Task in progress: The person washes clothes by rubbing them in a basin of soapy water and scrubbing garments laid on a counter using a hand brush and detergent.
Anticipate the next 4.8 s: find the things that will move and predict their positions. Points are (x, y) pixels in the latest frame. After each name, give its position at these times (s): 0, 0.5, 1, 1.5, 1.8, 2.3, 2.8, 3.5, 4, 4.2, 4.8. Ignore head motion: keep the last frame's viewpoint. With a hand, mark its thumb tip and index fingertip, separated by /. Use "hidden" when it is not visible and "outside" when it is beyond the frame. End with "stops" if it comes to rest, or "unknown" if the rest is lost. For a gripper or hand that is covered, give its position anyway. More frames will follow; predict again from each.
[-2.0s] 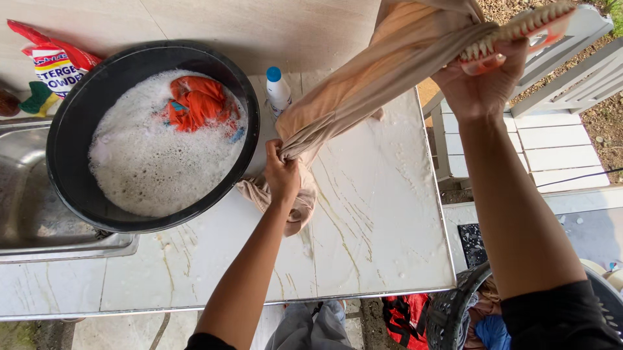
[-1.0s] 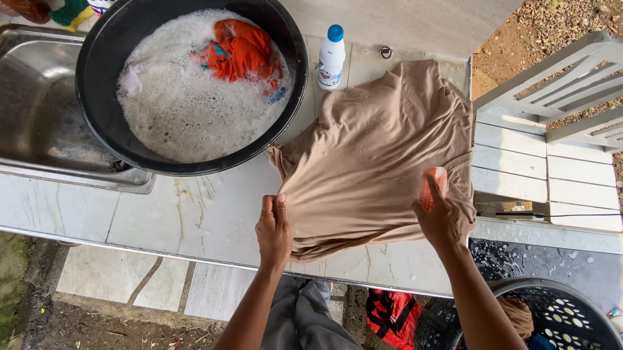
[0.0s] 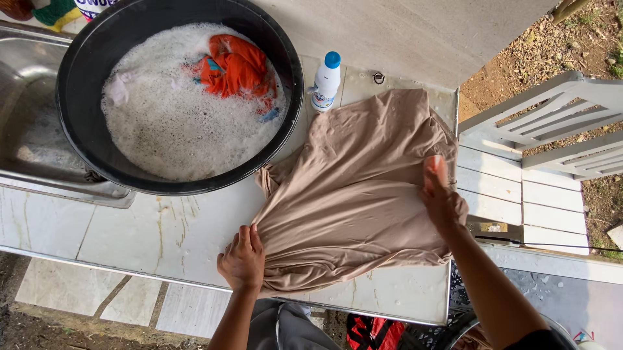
beige shirt: (355, 190) (358, 191) (352, 185) (362, 178) (365, 180) (372, 188) (371, 201) (359, 199) (366, 204) (368, 198) (358, 199)
orange scrub brush: (435, 175) (388, 153) (381, 125) (449, 124) (344, 202) (386, 219) (286, 251) (389, 149) (445, 130) (330, 210) (389, 134)
left hand: (253, 226)/(249, 234) (252, 225)/(248, 236) (252, 225)/(250, 236) (256, 225)/(255, 234) (279, 191)/(259, 195) (289, 210)/(290, 214) (278, 256)/(273, 264) (273, 255)/(270, 267) (271, 254)/(270, 266) (264, 236)/(264, 248) (257, 225)/(255, 229)
right hand: (406, 192)/(410, 174) (367, 176)/(365, 155) (355, 150)/(354, 127) (411, 153)/(399, 143) (349, 221)/(347, 196) (376, 239)/(382, 215) (305, 260)/(292, 246) (362, 183)/(362, 167) (409, 150)/(411, 134) (350, 211)/(342, 198) (385, 152)/(379, 141)

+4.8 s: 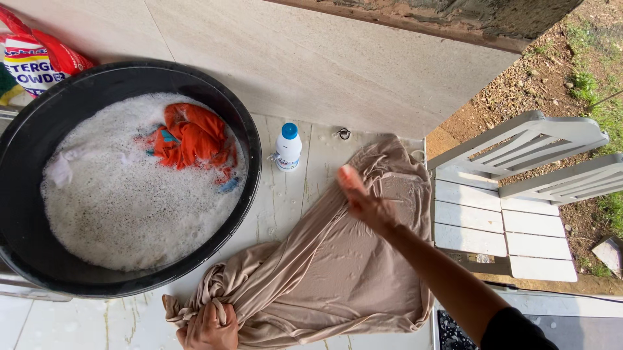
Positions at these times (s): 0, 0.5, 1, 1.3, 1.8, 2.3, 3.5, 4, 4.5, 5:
beige shirt: (326, 258) (322, 250) (320, 247) (335, 257) (335, 266) (307, 246) (159, 186) (44, 162) (42, 150) (77, 174)
orange scrub brush: (351, 185) (374, 258) (398, 287) (418, 329) (394, 324) (351, 299) (318, 242) stops
left hand: (219, 300)/(216, 304) (213, 299)/(215, 310) (214, 289)/(212, 305) (278, 259)/(273, 245) (331, 346)/(328, 293) (303, 213)/(284, 208) (123, 245)/(135, 233) outside outside (9, 126)/(69, 130)
right hand: (349, 204)/(342, 194) (361, 274)/(360, 257) (378, 304)/(384, 285) (391, 333)/(410, 323) (368, 324)/(391, 321) (338, 307)/(354, 288) (196, 234)/(191, 214) (95, 177)/(137, 148) (74, 156)/(78, 149) (79, 130)/(106, 134)

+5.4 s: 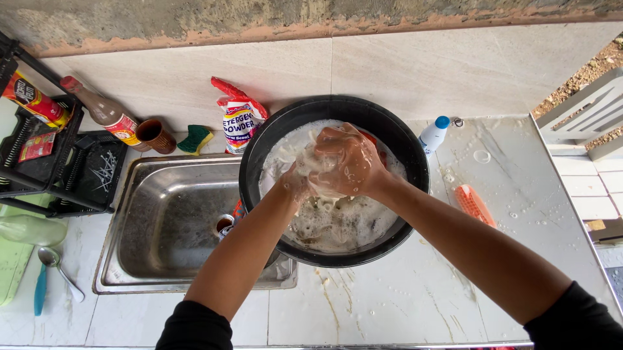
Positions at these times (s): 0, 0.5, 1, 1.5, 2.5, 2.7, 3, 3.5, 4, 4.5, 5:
beige shirt: (321, 170) (335, 188) (472, 225) outside hidden hidden hidden hidden hidden hidden hidden
cream garment with blue print: hidden hidden hidden hidden hidden hidden hidden (328, 154) (307, 170) (341, 153) (341, 153)
pale lilac garment: (266, 184) (266, 184) (266, 184) (266, 184) (266, 184) (266, 184) hidden hidden hidden (297, 153) (296, 186)
left hand: (321, 136)/(337, 139) (337, 156)/(350, 161) (436, 185)/(456, 191) outside (355, 202)/(343, 186) (296, 204)/(283, 207) (310, 196)/(305, 201) (307, 170)/(322, 167) (292, 168)/(310, 166) (286, 106)/(304, 120) (340, 216)/(338, 205)
right hand: (315, 176)/(321, 160) (330, 194)/(334, 184) (533, 221)/(499, 202) outside (448, 211)/(434, 203) (358, 201)/(356, 189) (330, 215)/(339, 207) (306, 104)/(308, 110) (340, 202)/(339, 189) (352, 215)/(357, 182) (356, 237)/(361, 223)

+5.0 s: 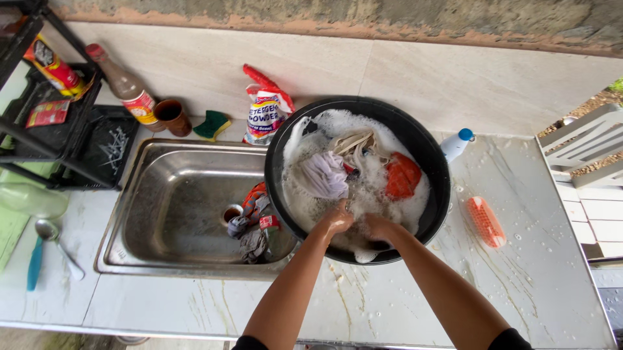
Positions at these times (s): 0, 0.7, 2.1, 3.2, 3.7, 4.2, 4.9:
red underwear with grey waistband: (255, 195) (252, 199) (220, 221) (240, 239) (238, 224) (269, 221) (250, 230)
left hand: (352, 209)/(349, 198) (240, 219)/(241, 211) (203, 186)/(213, 184) (224, 216)/(253, 222) (210, 211)/(238, 198) (254, 205)/(261, 200) (223, 224)/(252, 209)
right hand: (365, 231)/(369, 219) (287, 179)/(280, 163) (285, 184)/(273, 184) (281, 186)/(261, 194) (350, 198)/(345, 201) (293, 191)/(277, 194) (308, 200)/(304, 210)

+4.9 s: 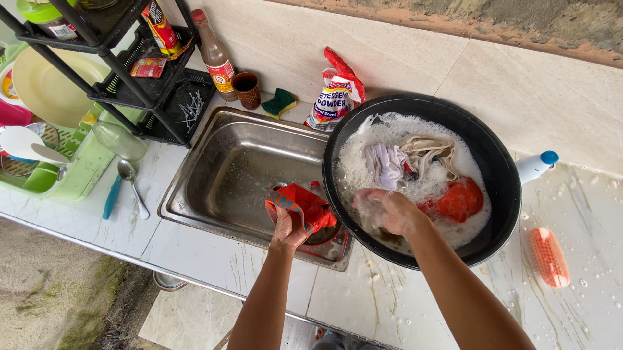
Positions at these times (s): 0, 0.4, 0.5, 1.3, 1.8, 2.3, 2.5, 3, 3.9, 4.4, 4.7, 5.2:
orange scrub brush: (550, 257) (550, 257) (550, 257) (550, 257) (550, 257) (550, 257) (589, 261) outside outside outside outside outside
red underwear with grey waistband: (301, 207) (306, 200) (304, 200) (294, 205) (407, 238) (524, 279) (514, 275) (521, 268) (593, 230) (556, 258) (546, 258) (544, 250)
left hand: (280, 194)/(307, 188) (303, 199)/(300, 187) (301, 199)/(297, 189) (291, 200)/(292, 188) (408, 220)/(412, 207) (510, 270)/(501, 254) (494, 271)/(471, 258) (505, 264)/(497, 269) (554, 228)/(542, 219) (533, 286)/(529, 262) (547, 299)/(528, 259) (551, 310)/(525, 251)
right hand: (361, 190)/(355, 199) (364, 183)/(352, 185) (381, 191)/(373, 192) (321, 196)/(312, 190) (427, 264)/(406, 249) (559, 261)/(567, 252) (574, 276)/(576, 269) (542, 289)/(546, 274) outside (585, 297)/(611, 264) (590, 282)/(598, 254) (550, 286)/(555, 265)

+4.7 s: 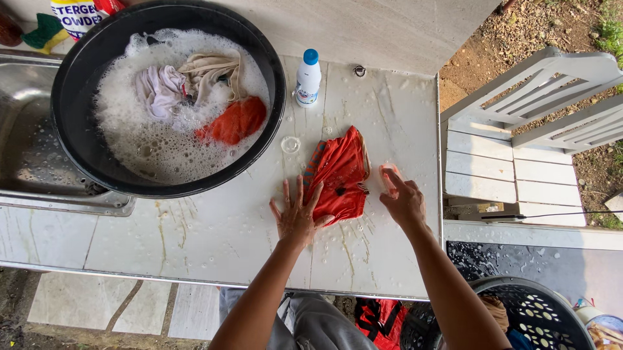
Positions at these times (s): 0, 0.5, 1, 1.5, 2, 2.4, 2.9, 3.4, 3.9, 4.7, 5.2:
orange scrub brush: (391, 179) (345, 173) (335, 156) (341, 152) (351, 135) (330, 157) (354, 148) (358, 127) (324, 164) (334, 134) (368, 79)
red underwear with grey waistband: (336, 179) (336, 171) (331, 171) (332, 176) (330, 170) (329, 170) (334, 174) (335, 169) (333, 166) (329, 167) (336, 169)
left hand: (334, 218)/(320, 182) (336, 227)/(319, 175) (331, 228)/(316, 171) (327, 229)/(314, 167) (316, 224)/(313, 165) (322, 226)/(315, 164) (324, 226)/(317, 163) (333, 230)/(314, 168) stops
right hand: (382, 194)/(389, 166) (342, 205)/(345, 184) (343, 191)/(341, 173) (345, 190)/(338, 171) (347, 184)/(351, 164) (347, 192)/(341, 176) (353, 189)/(349, 169) (351, 176)/(349, 158) (339, 200)/(330, 185) (337, 185)/(342, 167) (348, 157)/(346, 142)

